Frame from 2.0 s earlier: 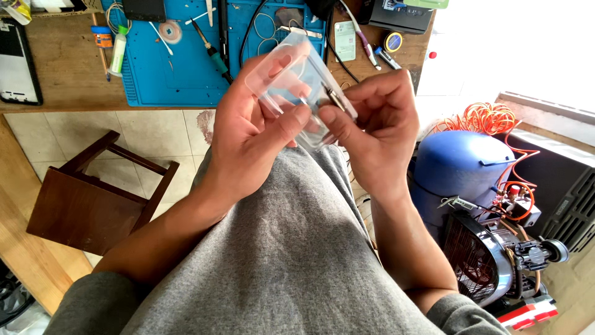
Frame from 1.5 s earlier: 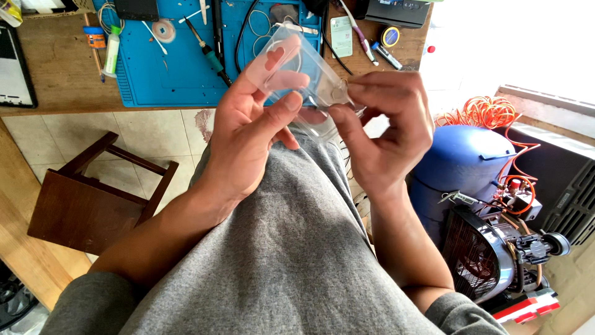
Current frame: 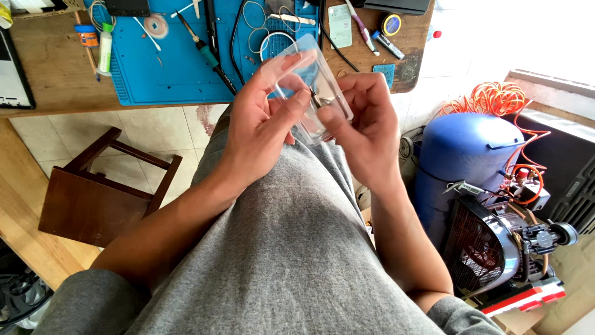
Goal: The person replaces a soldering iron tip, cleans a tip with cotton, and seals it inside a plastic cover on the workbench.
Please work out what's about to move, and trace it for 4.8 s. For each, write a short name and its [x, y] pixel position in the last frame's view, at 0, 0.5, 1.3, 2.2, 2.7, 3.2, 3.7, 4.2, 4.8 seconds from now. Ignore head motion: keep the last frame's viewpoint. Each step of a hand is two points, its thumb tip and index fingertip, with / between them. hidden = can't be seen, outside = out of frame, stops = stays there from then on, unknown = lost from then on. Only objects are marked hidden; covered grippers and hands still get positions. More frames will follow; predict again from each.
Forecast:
clear plastic clamshell case: [312, 88] [311, 90] [312, 88] [312, 92] [311, 94] [309, 98] [306, 90] stops
metal soldering iron tip: [315, 98] [329, 101] [318, 106] [317, 105] [318, 111] [317, 106] [317, 94] [328, 95] [358, 86]
left hand: [304, 94]/[305, 55] [302, 95]/[305, 54] [309, 96]/[312, 67] [314, 108]/[318, 79] [310, 103]/[315, 80] [310, 101]/[309, 92] [308, 103]/[308, 88] [298, 87]/[282, 85] [292, 87]/[290, 81]
right hand: [321, 112]/[339, 91] [315, 119]/[341, 94] [322, 121]/[334, 101] [318, 120]/[335, 115] [316, 127]/[336, 111] [308, 124]/[340, 97] [321, 100]/[330, 102] [332, 104]/[339, 103] [356, 101]/[363, 95]

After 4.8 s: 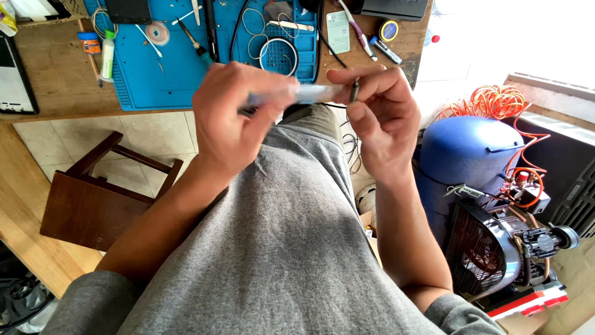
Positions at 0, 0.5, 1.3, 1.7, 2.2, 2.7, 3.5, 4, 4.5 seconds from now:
clear plastic clamshell case: [299, 94] [289, 76] [340, 101] [345, 116] [339, 124] [343, 125] [343, 115] [340, 61] [333, 60]
metal soldering iron tip: [354, 90] [351, 52] hidden hidden hidden hidden hidden hidden hidden
left hand: [290, 92]/[288, 85] [268, 68]/[276, 29] [341, 74]/[343, 55] [343, 87]/[353, 61] [342, 95]/[345, 89] [347, 99]/[346, 102] [329, 85]/[335, 74] [346, 97]/[352, 49] [349, 106]/[337, 35]
right hand: [353, 105]/[360, 100] [351, 66]/[362, 18] [372, 87]/[368, 96] [375, 75]/[371, 96] [367, 72]/[335, 96] [347, 91]/[358, 99] [377, 72]/[403, 78] [399, 15]/[402, 17] [355, 91]/[369, 67]

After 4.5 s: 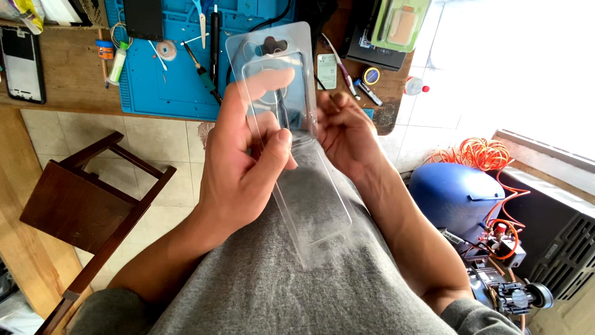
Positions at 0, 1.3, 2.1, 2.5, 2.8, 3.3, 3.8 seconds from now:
clear plastic clamshell case: [277, 93] [288, 85] [293, 96] [294, 98] [297, 102] [289, 103] [308, 106]
metal soldering iron tip: hidden [296, 97] [288, 108] [294, 107] [296, 109] [290, 112] [308, 116]
left hand: [287, 131]/[283, 75] [284, 109]/[291, 94] [290, 122]/[302, 109] [293, 124]/[295, 131] [300, 121]/[310, 131] [291, 122]/[299, 125] [293, 113]/[298, 144]
right hand: [325, 123]/[337, 104] [303, 101]/[300, 91] [296, 117]/[298, 116] [305, 100]/[309, 76] [297, 107]/[311, 97] [313, 96]/[313, 86] [319, 124]/[327, 119]

